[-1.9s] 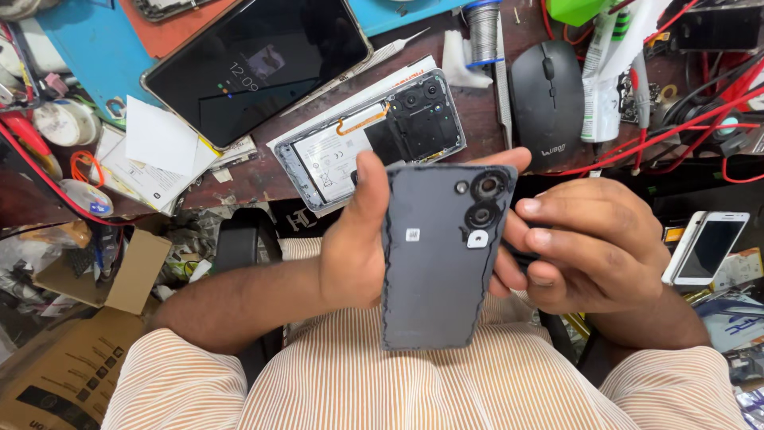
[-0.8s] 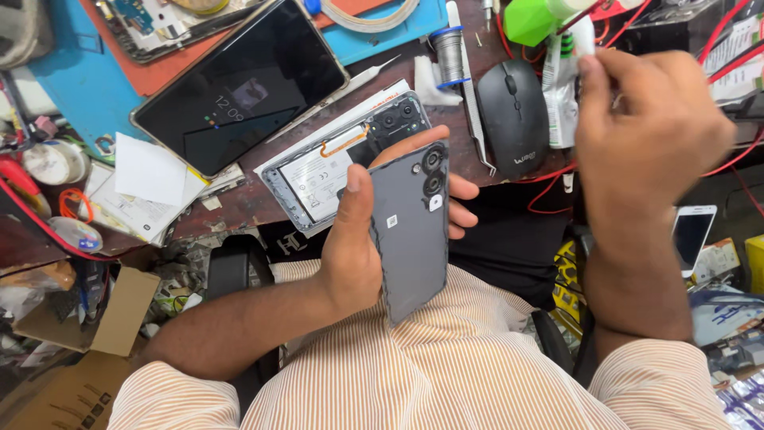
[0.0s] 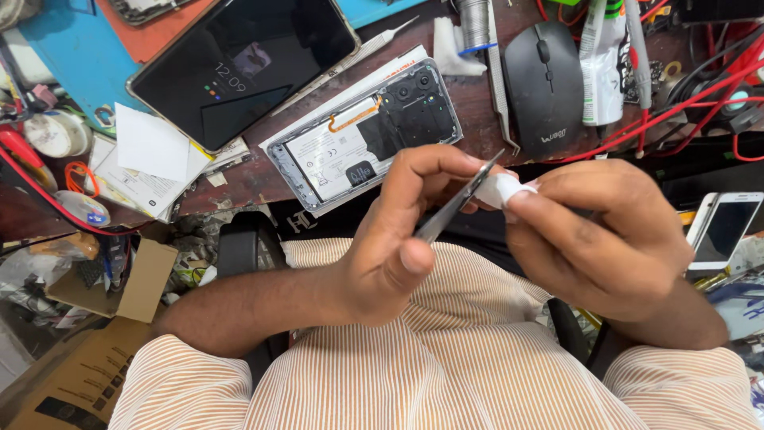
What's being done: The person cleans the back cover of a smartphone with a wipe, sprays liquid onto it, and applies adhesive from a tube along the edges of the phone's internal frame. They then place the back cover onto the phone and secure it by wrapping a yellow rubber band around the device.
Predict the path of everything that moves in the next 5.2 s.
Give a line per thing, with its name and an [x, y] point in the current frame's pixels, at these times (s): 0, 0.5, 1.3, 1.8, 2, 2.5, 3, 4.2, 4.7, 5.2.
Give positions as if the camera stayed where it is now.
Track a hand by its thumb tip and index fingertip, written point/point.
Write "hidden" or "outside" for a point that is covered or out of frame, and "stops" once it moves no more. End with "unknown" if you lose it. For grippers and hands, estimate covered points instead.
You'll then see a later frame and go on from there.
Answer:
gray phone back cover: [454, 205] [473, 239] [435, 220] [428, 211] [436, 207] [459, 215] [468, 214] [433, 208] [476, 202] [431, 207]
white wipe: [504, 190] [517, 191] [528, 235] [510, 208] [490, 195] [509, 187] [486, 236] [505, 219] [506, 205] [545, 218]
left hand: [412, 255]/[473, 163] [482, 342]/[479, 197] [360, 182]/[470, 150] [335, 150]/[450, 147] [373, 202]/[450, 149] [436, 291]/[473, 181] [408, 257]/[477, 182] [351, 123]/[441, 166] [418, 221]/[480, 158] [383, 178]/[459, 160]
right hand: [513, 208]/[524, 193] [510, 219]/[517, 196] [565, 225]/[549, 215] [537, 206]/[540, 190] [515, 208]/[504, 190] [496, 214]/[487, 193] [512, 230]/[497, 214] [535, 216]/[533, 204] [524, 202]/[518, 187] [568, 201]/[560, 193]

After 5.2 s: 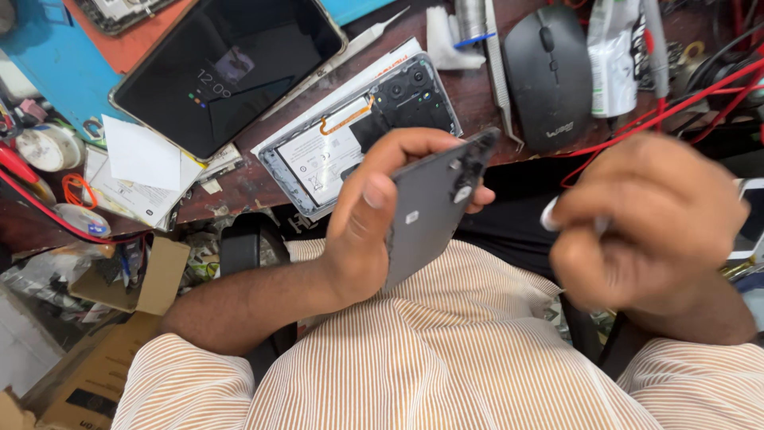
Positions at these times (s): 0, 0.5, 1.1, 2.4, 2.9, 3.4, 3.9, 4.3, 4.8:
gray phone back cover: [427, 209] [435, 215] [410, 184] [645, 204] [654, 202] [677, 196] [675, 186] [648, 167] [649, 168]
white wipe: [550, 215] outside outside hidden hidden hidden hidden hidden hidden
green spray bottle with clear trigger: hidden outside outside [693, 240] [706, 240] [701, 252] [686, 254] [680, 255] [681, 250]
left hand: [373, 184]/[458, 157] [360, 108]/[486, 113] [305, 97]/[456, 74] [625, 189]/[694, 91] [614, 168]/[698, 96] [613, 172]/[710, 90] [591, 199]/[690, 91] [545, 194]/[658, 62] [538, 221]/[652, 54]
right hand: [575, 196]/[566, 188] [636, 3]/outside outside [650, 244]/[713, 177] [650, 244]/[746, 185] [647, 251]/[731, 195] [631, 243]/[701, 201] [620, 244]/[679, 207] [621, 254]/[683, 216]

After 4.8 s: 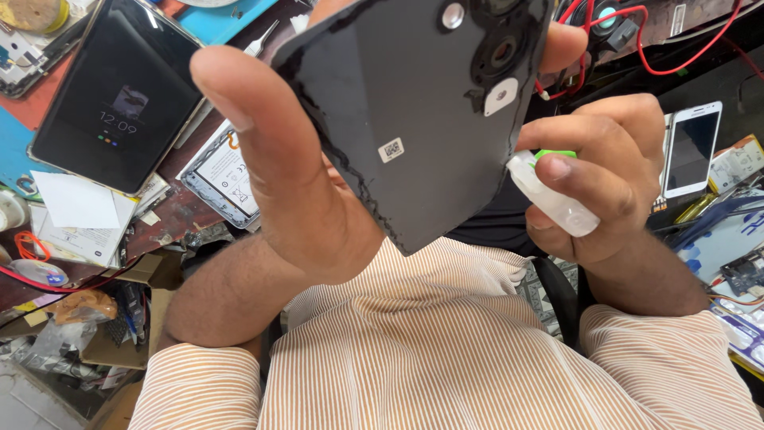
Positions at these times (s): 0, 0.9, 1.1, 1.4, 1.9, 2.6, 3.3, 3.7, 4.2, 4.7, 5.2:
gray phone back cover: [420, 107] [312, 74] [312, 78] [319, 93] [303, 100] [274, 120] [565, 126] [501, 122] [476, 118] [483, 117] [486, 110]
green spray bottle with clear trigger: [552, 185] [541, 187] [540, 195] [529, 206] [516, 217] [540, 186] [615, 164] [564, 147] [565, 132] [570, 134] [552, 156]
left hand: [272, 160]/[430, 16] outside outside outside outside [82, 281]/outside [433, 386]/[371, 227] [477, 171]/[485, 94] [455, 159]/[468, 71] [459, 155]/[476, 72] [467, 146]/[482, 64]
right hand: [515, 203]/[544, 154] [505, 195]/[526, 158] [504, 210]/[527, 163] [494, 205]/[513, 177] [478, 216]/[497, 192] [523, 222]/[580, 140] [655, 114]/[696, 19] [556, 110]/[601, 34] [550, 139]/[587, 78] [542, 140]/[589, 83] [521, 157]/[561, 106]

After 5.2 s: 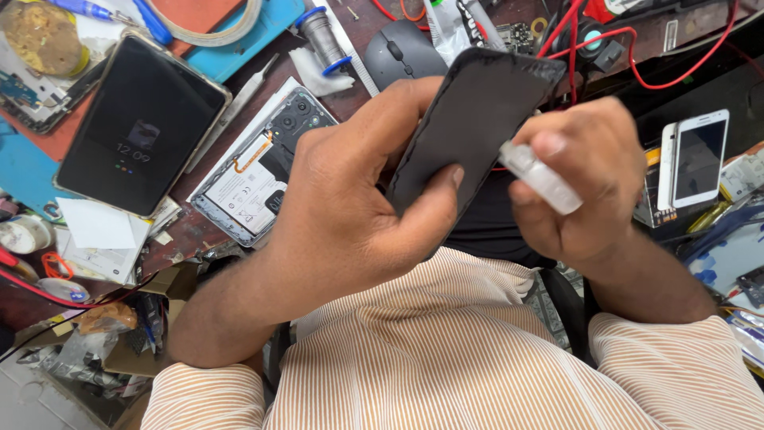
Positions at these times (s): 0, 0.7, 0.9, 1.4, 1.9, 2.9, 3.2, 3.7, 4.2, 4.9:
gray phone back cover: [468, 137] [472, 118] [466, 109] [440, 107] [389, 112] [409, 92] [410, 88] [385, 86] [374, 89] [377, 96]
green spray bottle with clear trigger: [540, 177] [538, 189] [527, 196] [516, 212] [521, 218] [522, 199] [513, 205] [512, 200] [504, 202] [538, 181]
left hand: [452, 172]/[462, 95] [441, 165]/[449, 81] [441, 157]/[441, 72] [436, 134]/[416, 41] [376, 103]/[296, 16] [378, 75]/outside [377, 67]/outside [404, 106]/[258, 46] [355, 109]/[219, 57] [345, 107]/[240, 52]
right hand: [512, 176]/[545, 130] [499, 194]/[552, 146] [493, 198]/[525, 153] [483, 210]/[504, 169] [484, 209]/[508, 180] [484, 201]/[512, 160] [479, 208]/[499, 166] [478, 198]/[511, 156] [466, 203]/[495, 159] [497, 184]/[536, 136]

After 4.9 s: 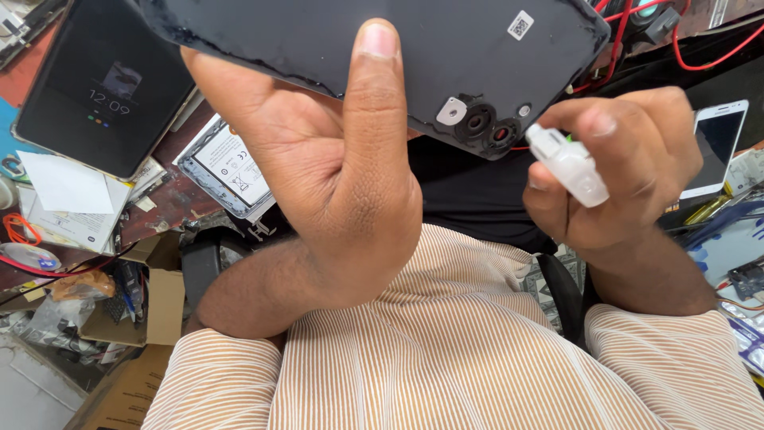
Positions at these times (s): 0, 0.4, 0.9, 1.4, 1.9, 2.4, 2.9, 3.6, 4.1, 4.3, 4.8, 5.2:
gray phone back cover: [412, 48] [236, 60] [273, 110] [254, 97] [281, 100] [145, 92] [81, 132] [130, 1] [134, 31] [135, 43] stops
green spray bottle with clear trigger: [565, 161] [595, 142] outside outside outside outside stops
white adhesive tube: hidden outside outside outside outside outside outside outside outside outside [523, 8] [638, 64]
small white tube cap: [526, 107] [526, 107] [526, 107] [526, 107] [526, 107] [526, 107] [526, 107] [526, 107] [526, 107] [530, 109] [540, 113] [549, 116]
left hand: [375, 58]/outside [239, 81]/[135, 12] [260, 125]/[206, 51] [246, 112]/[193, 40] [276, 112]/[231, 37] [169, 120]/[57, 23] [76, 142]/outside [116, 39]/outside unknown
right hand: [527, 162]/[590, 108] [605, 136]/[719, 63] outside outside outside [572, 47]/[610, 7] [505, 68]/[549, 3] [333, 186]/[321, 143] [338, 133]/[352, 122] outside outside [602, 134]/[635, 90]

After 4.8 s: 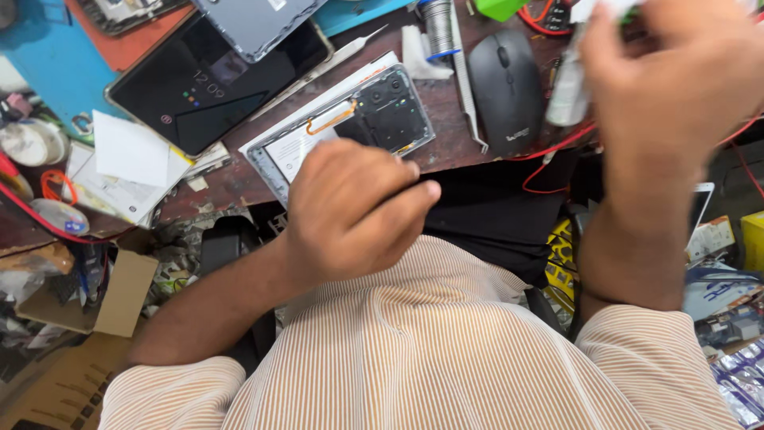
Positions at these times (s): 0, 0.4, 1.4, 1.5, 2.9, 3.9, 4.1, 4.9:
white adhesive tube: [573, 78] [669, 142] [492, 131] [453, 128] [519, 139] [701, 162] [737, 167] [520, 81]
small white tube cap: [574, 164] [581, 168] [347, 181] [319, 182] hidden hidden hidden hidden
left hand: [431, 202]/[436, 202] [400, 304]/[367, 279] [358, 200]/[340, 186] [303, 196]/[305, 182] [384, 215]/[342, 185] [390, 230]/[388, 255] [395, 241]/[392, 250] [345, 172]/[329, 149]
right hand: [605, 42]/[629, 25] [637, 191]/[664, 161] [528, 136]/[504, 106] [482, 139]/[471, 94] [537, 149]/[571, 80] unknown

